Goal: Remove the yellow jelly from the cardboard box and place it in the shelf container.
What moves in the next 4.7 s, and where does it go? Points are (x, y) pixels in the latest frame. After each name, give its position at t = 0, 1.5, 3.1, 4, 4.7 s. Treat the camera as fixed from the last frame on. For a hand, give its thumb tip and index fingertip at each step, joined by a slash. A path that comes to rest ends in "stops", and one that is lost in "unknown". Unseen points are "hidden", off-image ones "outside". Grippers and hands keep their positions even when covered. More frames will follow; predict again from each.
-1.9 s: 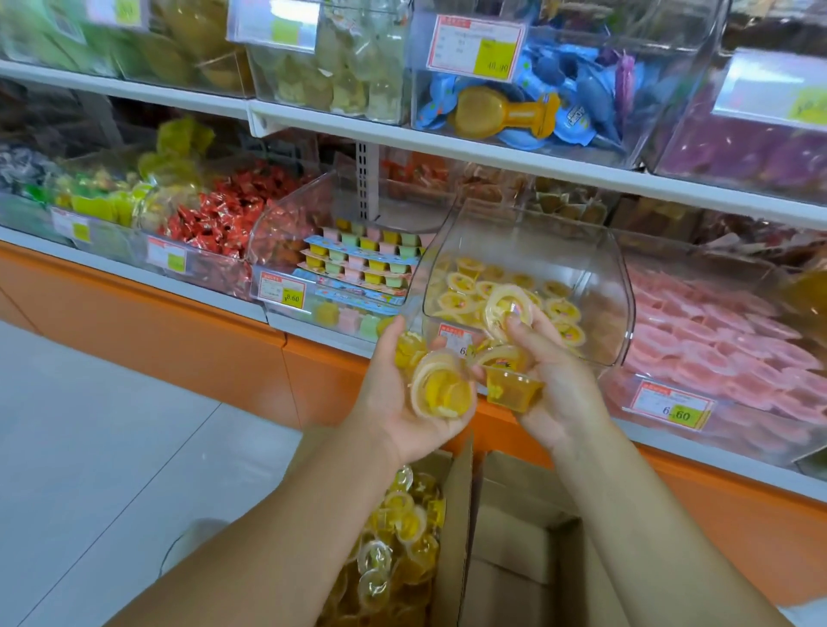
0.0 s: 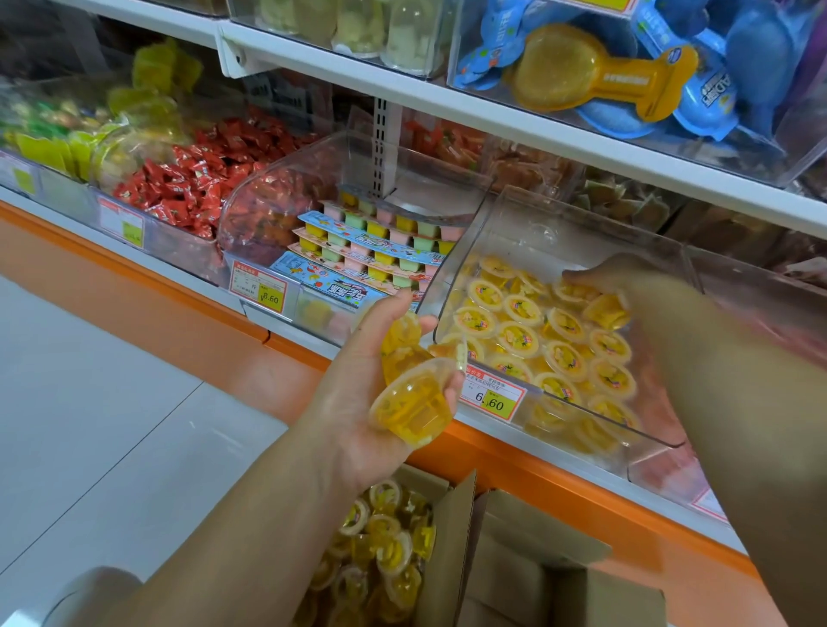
first handful of yellow jelly cups: (413, 381) (423, 384) (394, 362) (365, 350) (366, 354)
yellow jelly cup: hidden hidden (467, 342) (508, 246) (499, 257)
left hand: (424, 289)/(449, 323) (431, 287)/(457, 322) (381, 289)/(415, 320) (355, 275)/(378, 304) (354, 277)/(380, 306)
right hand: (557, 280)/(580, 296) (578, 311)/(564, 295) (465, 357)/(467, 310) (484, 251)/(510, 244) (486, 256)/(507, 232)

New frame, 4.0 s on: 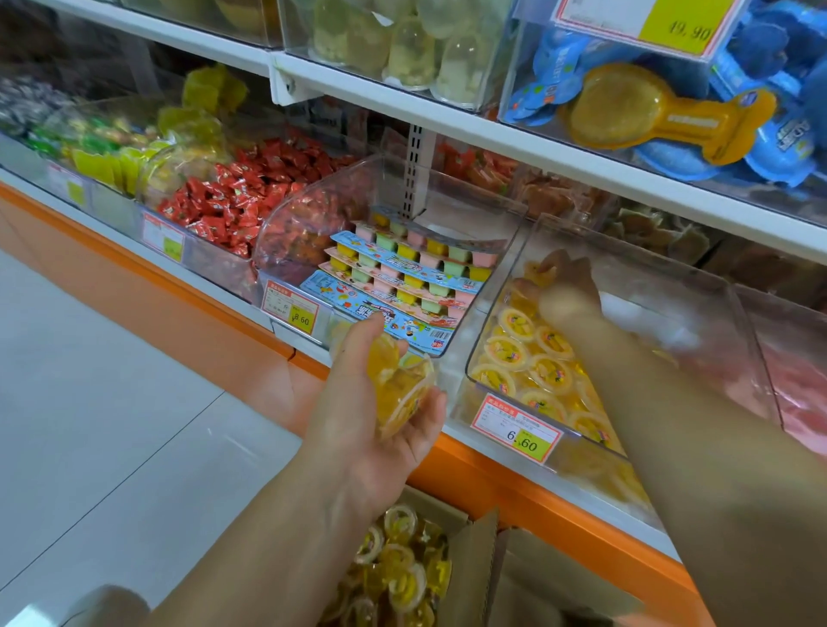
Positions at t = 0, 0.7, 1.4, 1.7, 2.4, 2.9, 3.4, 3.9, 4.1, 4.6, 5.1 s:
first handful of yellow jelly cups: (398, 384) (399, 388) (400, 389) (404, 389) (430, 396) (421, 381) (414, 377) (429, 385) (427, 383) (439, 374) (436, 362)
yellow jelly cup: (540, 274) (530, 285) (530, 289) (530, 291) (539, 288) stops
yellow jelly cup: hidden hidden hidden hidden (547, 428) (596, 291) (580, 296) (573, 306) stops
yellow jelly cup: hidden hidden hidden hidden hidden (440, 397) (434, 388) (453, 400) (455, 400) (502, 402) (621, 288)
left hand: (392, 307)/(413, 336) (391, 308)/(415, 338) (395, 312)/(418, 341) (397, 313)/(416, 337) (427, 316)/(462, 355) (421, 315)/(448, 354) (419, 320)/(440, 355) (433, 326)/(455, 365) (434, 323)/(459, 362) (462, 321)/(493, 363) (484, 347)/(477, 357)
right hand: (516, 279)/(542, 273) (517, 284)/(539, 260) (513, 287)/(534, 274) (531, 283)/(546, 276) (484, 411)/(466, 367) (597, 280)/(602, 287) (580, 287)/(595, 288) (561, 295)/(569, 290) (585, 288)/(583, 291) (521, 403)/(492, 367) (612, 287)/(663, 280)

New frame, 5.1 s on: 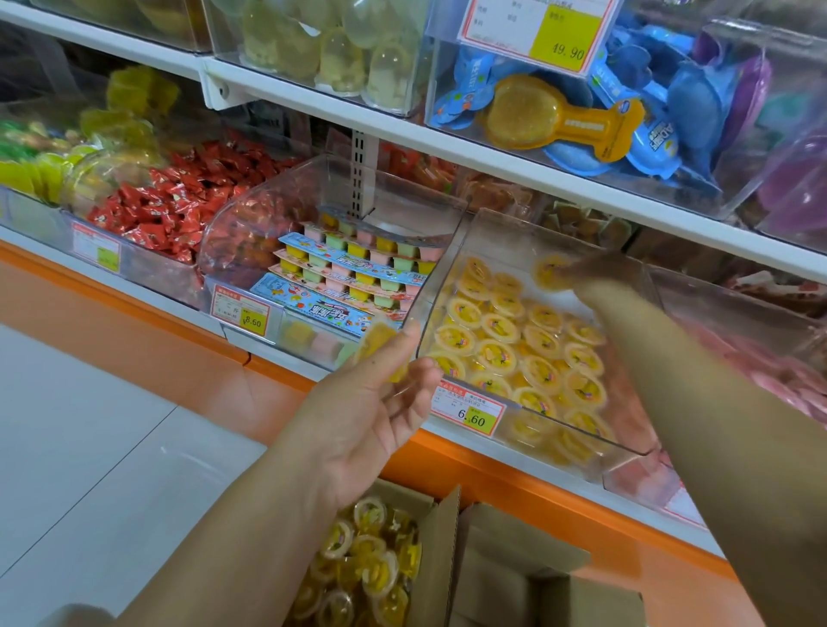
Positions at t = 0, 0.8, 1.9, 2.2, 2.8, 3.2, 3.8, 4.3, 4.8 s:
first handful of yellow jelly cups: (384, 349) (423, 363) (555, 317) (577, 309) hidden hidden hidden hidden hidden
yellow jelly cup: (553, 273) (542, 298) (541, 298) (541, 298) hidden hidden hidden hidden hidden
second handful of yellow jelly cups: hidden hidden hidden hidden hidden hidden (341, 513) (341, 535) (340, 570)
left hand: (425, 331)/(422, 342) (432, 360)/(438, 343) (410, 346)/(421, 339) (411, 346)/(419, 341) (355, 485)/(357, 475) (305, 592)/(301, 599) (334, 522)/(314, 507) (326, 516)/(326, 509) (332, 539)/(329, 536)
right hand: (546, 273)/(590, 264) (547, 290)/(570, 292) unknown

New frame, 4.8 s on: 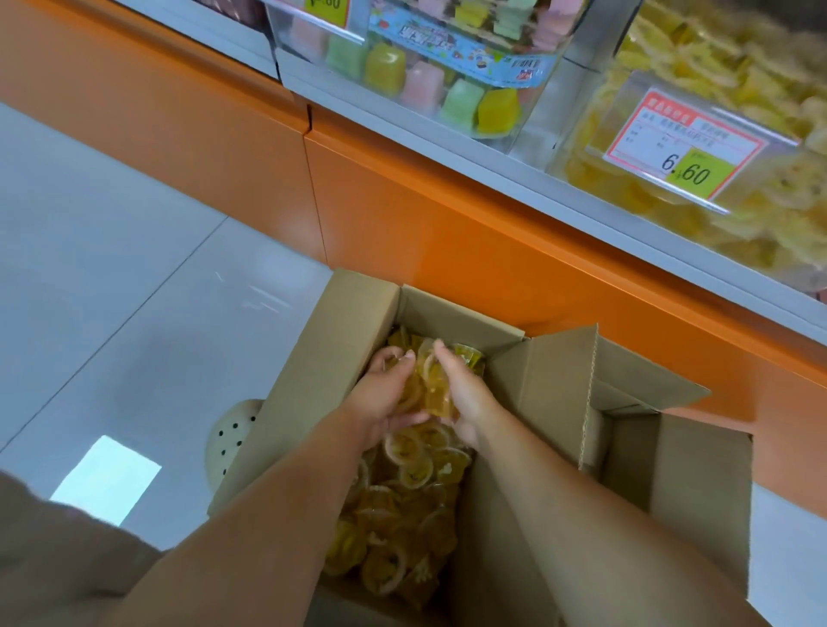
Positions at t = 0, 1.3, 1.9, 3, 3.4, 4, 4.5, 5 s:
second handful of yellow jelly cups: (421, 381) (683, 159) outside outside outside (715, 18) (802, 51) (747, 55)
small bunch of yellow jelly cups: hidden outside (683, 85) (792, 116) (796, 129) (821, 145) (812, 145) (803, 145)
left hand: (414, 351)/(408, 350) outside/(735, 89) outside outside outside outside outside outside
right hand: (432, 334)/(425, 347) outside (657, 32)/(665, 57) (754, 117)/(753, 104) (797, 27)/(801, 88) (793, 118)/(780, 99) outside outside

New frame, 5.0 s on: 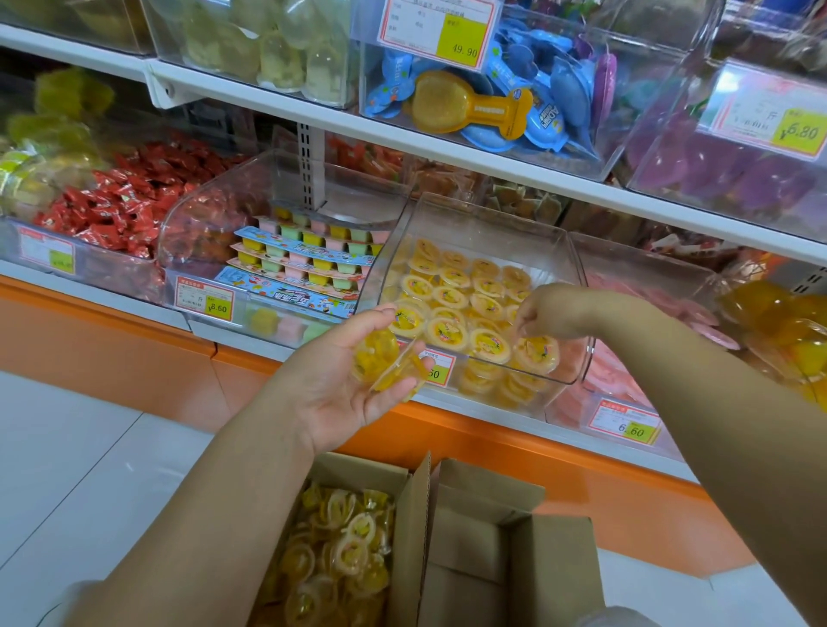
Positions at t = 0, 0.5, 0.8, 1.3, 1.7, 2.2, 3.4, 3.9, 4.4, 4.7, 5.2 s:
second handful of yellow jelly cups: (389, 358) (391, 362) (388, 348) (315, 336) (331, 334) (358, 332) hidden hidden hidden hidden hidden
yellow jelly cup: hidden hidden (404, 349) (433, 269) (413, 289) (413, 289) hidden hidden hidden hidden hidden
left hand: (404, 312)/(409, 304) (406, 317)/(411, 310) (397, 312)/(400, 296) (325, 287)/(334, 286) (332, 321)/(334, 303) (363, 328)/(355, 318) (326, 427)/(330, 431) (303, 575)/(281, 582) (319, 530)/(305, 557) (313, 534)/(293, 560) (308, 556)/(306, 557)
right hand: (520, 332)/(513, 338) (512, 313)/(505, 317) (412, 321)/(411, 355) (440, 264)/(439, 264) (415, 288)/(420, 288) (416, 259)/(420, 276) (490, 328)/(478, 322) (334, 541)/(348, 526) (326, 536)/(356, 513) (323, 548)/(345, 539) (321, 555)/(345, 543)

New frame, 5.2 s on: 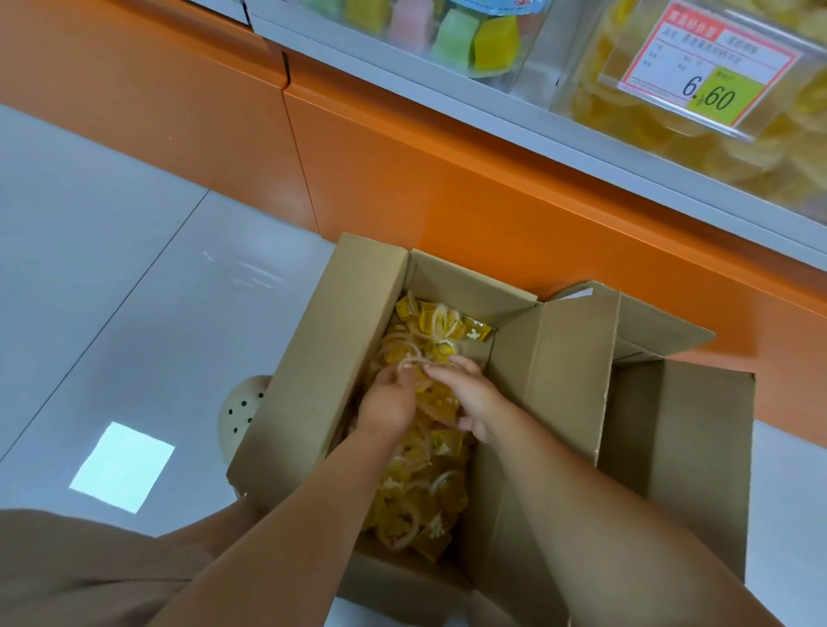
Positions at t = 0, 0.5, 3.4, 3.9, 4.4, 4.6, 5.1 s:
third handful of yellow jelly cups: (433, 394) (430, 401) hidden hidden (759, 94) (767, 91) (802, 93)
left hand: (407, 362)/(400, 362) (418, 351)/(425, 355) unknown
right hand: (422, 363)/(442, 355) (431, 363)/(426, 360) outside outside outside outside outside

